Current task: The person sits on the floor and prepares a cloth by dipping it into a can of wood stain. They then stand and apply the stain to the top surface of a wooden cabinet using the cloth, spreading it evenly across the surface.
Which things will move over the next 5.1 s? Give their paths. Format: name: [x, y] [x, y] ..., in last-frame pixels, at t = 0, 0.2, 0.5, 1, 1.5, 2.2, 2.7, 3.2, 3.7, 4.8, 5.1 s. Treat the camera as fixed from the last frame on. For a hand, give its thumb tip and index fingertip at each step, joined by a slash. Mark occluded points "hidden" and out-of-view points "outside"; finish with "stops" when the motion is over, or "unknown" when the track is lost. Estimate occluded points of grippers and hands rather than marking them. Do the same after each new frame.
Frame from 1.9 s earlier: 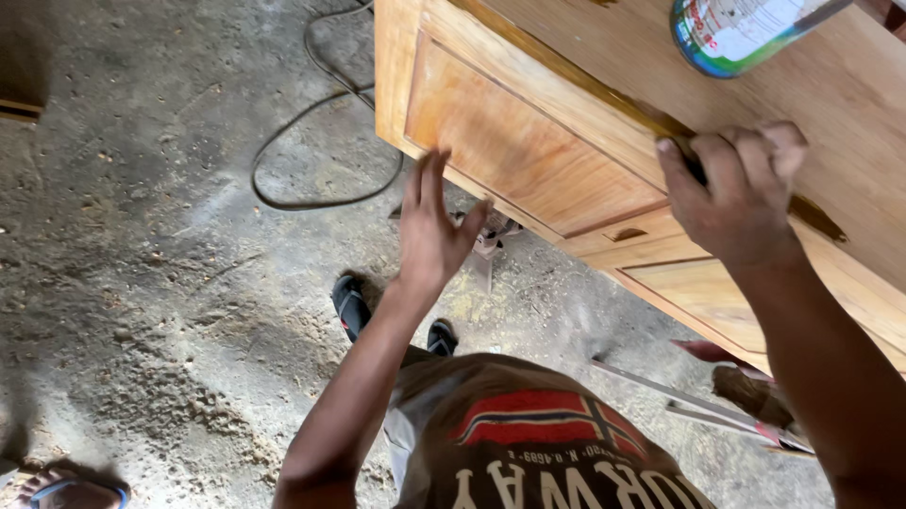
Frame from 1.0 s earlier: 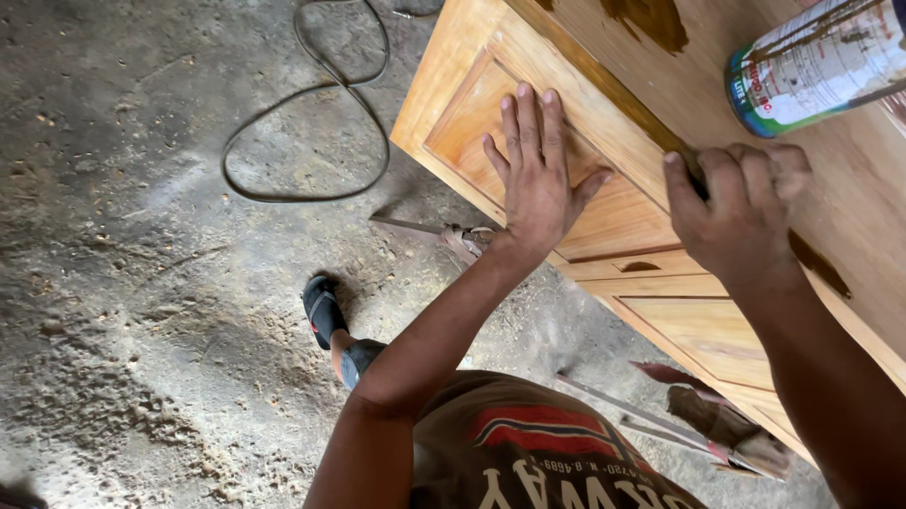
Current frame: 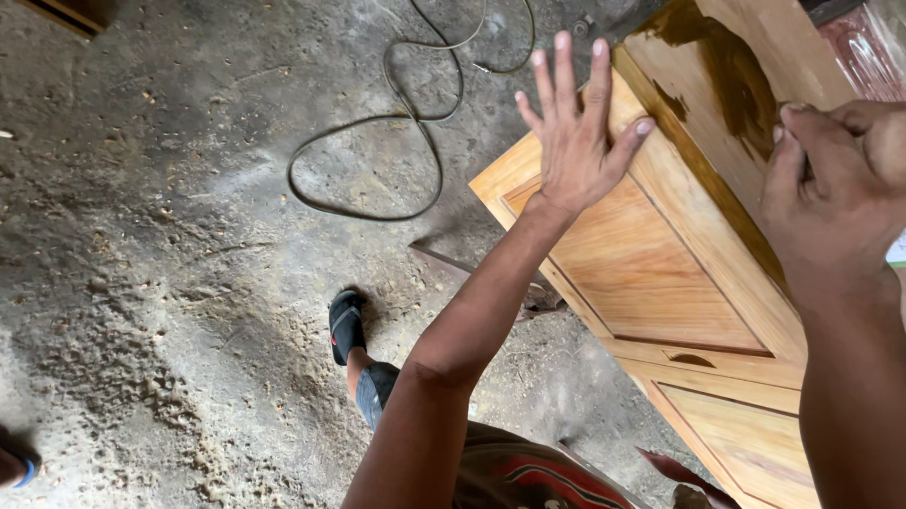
stain-soaked cloth: [793, 141] [808, 161] [807, 184] [714, 146] [716, 122] [705, 198] [619, 54] [719, 207] hidden [656, 103] [647, 39]
left hand: [663, 120]/[606, 38] [659, 142]/[619, 68] [733, 244]/[729, 156] [597, 92]/[584, 27] [519, 110]/[512, 30] [501, 143]/[487, 70] [535, 175]/[523, 101] [555, 183]/[553, 113] [558, 177]/[557, 108] [491, 110]/[490, 59] [482, 118]/[480, 68]
right hand: [802, 135]/[791, 120] [813, 175]/[807, 159] [813, 188]/[808, 166] [701, 142]/[698, 133] [690, 126]/[687, 121] [741, 224]/[699, 196] [618, 85]/[602, 57] [737, 233]/[707, 204] [810, 378]/[808, 351] [636, 90]/[645, 80] [625, 50]/[629, 46]

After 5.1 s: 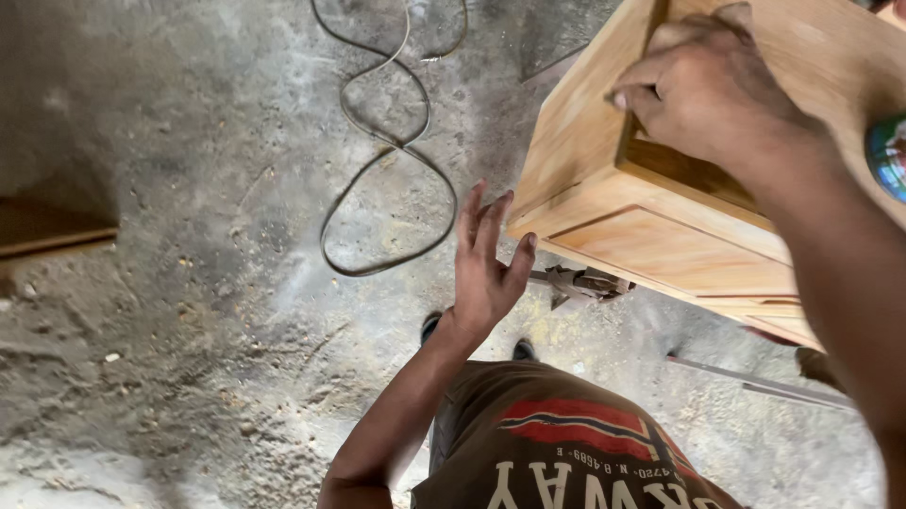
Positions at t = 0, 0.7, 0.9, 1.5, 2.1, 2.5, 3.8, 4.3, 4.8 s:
stain-soaked cloth: [644, 93] [634, 134] [780, 219] [824, 238] [863, 267] outside [782, 243] outside outside
left hand: [528, 237]/[506, 197] [521, 217]/[508, 176] [538, 217]/[534, 170] [659, 255]/[677, 210] [771, 325]/[790, 288] [758, 357]/[771, 328] [750, 343]/[751, 309] [806, 314]/[822, 282] outside
right hand: [627, 112]/[627, 103] [638, 150]/[643, 139] [796, 222]/[793, 217] [829, 247]/[820, 241] [869, 283]/[873, 270] outside [771, 255]/[779, 241] outside outside

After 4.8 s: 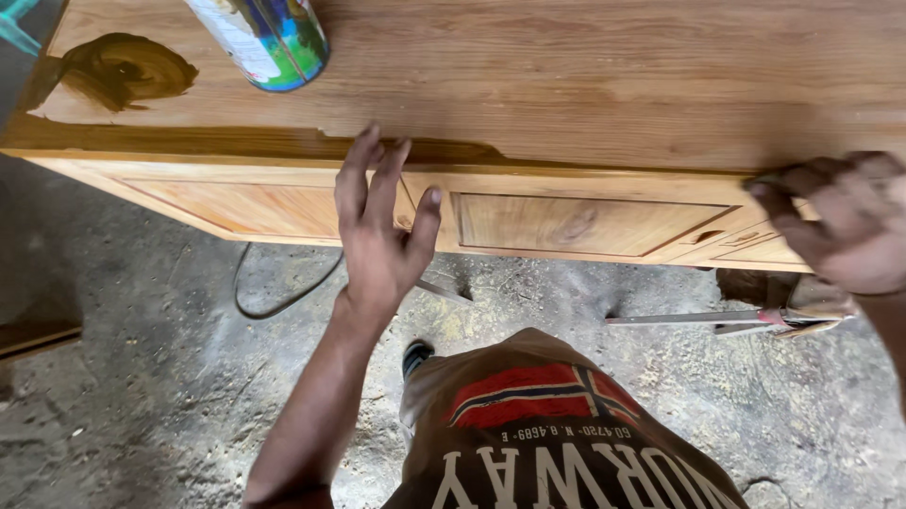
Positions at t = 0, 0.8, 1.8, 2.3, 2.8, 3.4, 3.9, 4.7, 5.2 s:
stain-soaked cloth: [764, 184] [680, 181] [619, 173] [707, 181] [734, 181] [780, 146] [414, 148] outside outside
open can of wood stain: [266, 38] [266, 38] [266, 38] [266, 38] [266, 38] [266, 38] [266, 38] outside [322, 0]
left hand: [428, 194]/[403, 150] [433, 208]/[392, 171] [428, 225]/[398, 185] [498, 222]/[470, 180] [533, 221]/[510, 174] [666, 186]/[624, 138] [300, 130]/[192, 84] [326, 39]/outside [365, 64]/outside
right hand: [774, 188]/[773, 179] [661, 176]/[645, 171] [627, 183]/[613, 175] [722, 189]/[715, 174] [736, 182]/[724, 174] [751, 158]/[748, 147] [418, 152]/[405, 135] outside [382, 15]/outside

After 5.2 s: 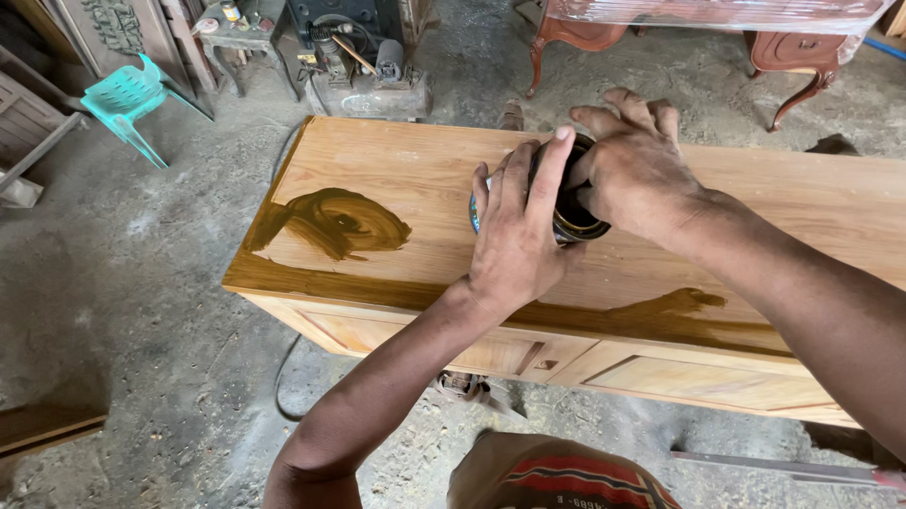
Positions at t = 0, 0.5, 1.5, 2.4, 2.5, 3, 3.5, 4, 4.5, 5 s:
stain-soaked cloth: [575, 187] [573, 151] [626, 293] outside outside outside outside outside outside outside
open can of wood stain: [552, 194] [536, 171] [467, 204] [467, 204] [467, 204] [467, 204] [467, 204] [467, 204] hidden hidden
left hand: [582, 246]/[560, 134] [566, 213]/[487, 108] [580, 344]/[563, 298] [771, 464]/[766, 430] [756, 470]/[749, 437] [869, 433]/[863, 392] outside outside outside outside
right hand: [593, 205]/[576, 187] [578, 149]/[575, 137] [665, 283]/[641, 282] outside outside outside outside outside outside outside

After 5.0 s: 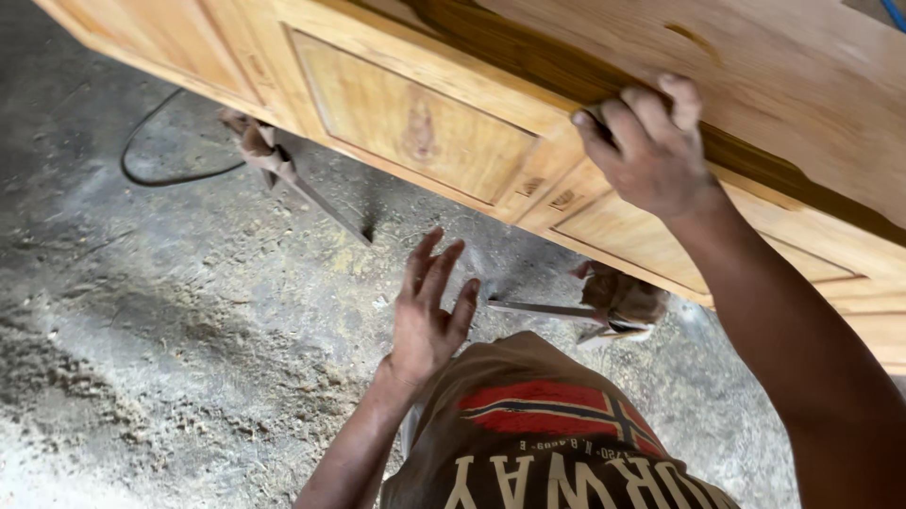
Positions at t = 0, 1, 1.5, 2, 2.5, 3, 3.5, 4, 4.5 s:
stain-soaked cloth: [595, 120] [831, 227] [870, 260] outside outside outside outside outside outside
left hand: [470, 281]/[458, 242] [494, 253]/[489, 215] [591, 247]/[597, 206] [680, 190]/[691, 143] [809, 231]/[845, 189] outside outside outside outside
right hand: [587, 133]/[588, 120] [821, 239]/[830, 242] [905, 253]/outside outside outside outside outside outside outside

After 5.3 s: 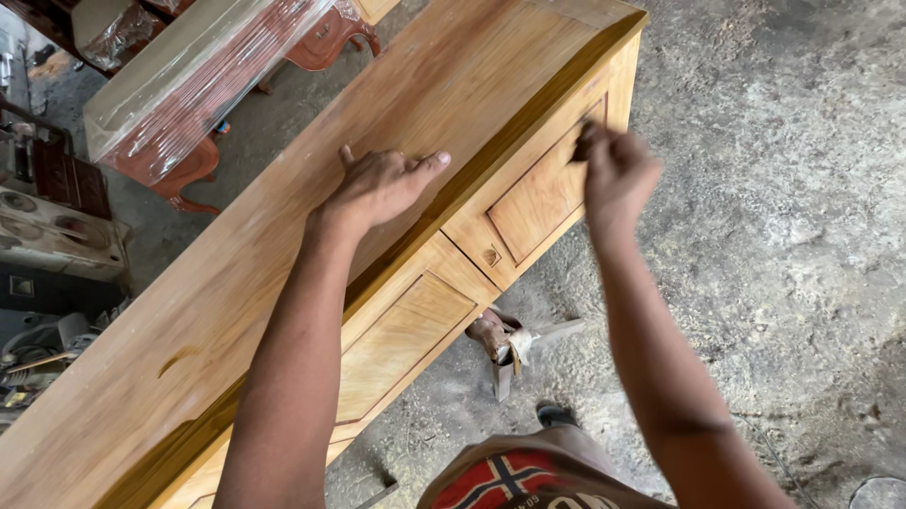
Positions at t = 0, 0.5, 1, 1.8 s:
stain-soaked cloth: [583, 141] [516, 162] [450, 210] [470, 185]
left hand: [438, 151]/[403, 204] [440, 147]/[427, 178] [368, 363]/[338, 328] [371, 417]/[341, 386]
right hand: [593, 140]/[582, 136] [527, 155]/[531, 161] [462, 197]/[454, 209] [486, 158]/[456, 151]

